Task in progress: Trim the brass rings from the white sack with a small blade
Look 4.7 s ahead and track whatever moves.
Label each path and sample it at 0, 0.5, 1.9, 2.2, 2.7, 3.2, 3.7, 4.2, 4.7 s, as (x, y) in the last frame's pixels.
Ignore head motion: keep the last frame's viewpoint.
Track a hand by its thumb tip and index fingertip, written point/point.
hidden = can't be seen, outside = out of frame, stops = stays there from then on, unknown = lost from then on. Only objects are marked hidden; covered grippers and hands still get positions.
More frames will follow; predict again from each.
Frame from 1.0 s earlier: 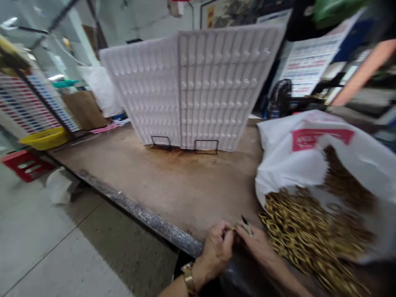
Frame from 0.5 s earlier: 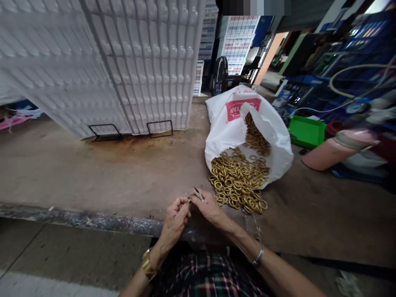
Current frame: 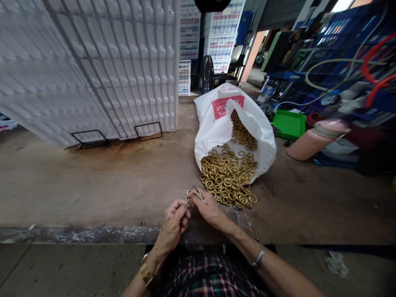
small blade with pale handle: (199, 194) (193, 207) (187, 188) (187, 191) (192, 192) (194, 194) (196, 192) (188, 206) (195, 196)
small bunch of brass rings: (186, 205) (187, 207) (168, 224) (172, 207) (182, 202) (184, 207) (182, 207) (182, 208) (185, 214)
brass ring: hidden hidden hidden hidden hidden hidden (190, 196) (204, 195) hidden
left hand: (186, 203)/(188, 209) (189, 203)/(188, 209) (172, 205)/(172, 211) (177, 201)/(175, 198) (182, 201)/(182, 206) (184, 205)/(186, 211) (183, 206)/(184, 210) (181, 204)/(182, 210) (184, 210)/(185, 219)
right hand: (192, 195)/(189, 201) (198, 209)/(191, 206) (194, 187)/(192, 186) (189, 193)/(188, 194) (185, 196)/(187, 202) (186, 197)/(188, 208) (189, 196)/(189, 208) (195, 208)/(190, 207) (202, 200)/(199, 199)

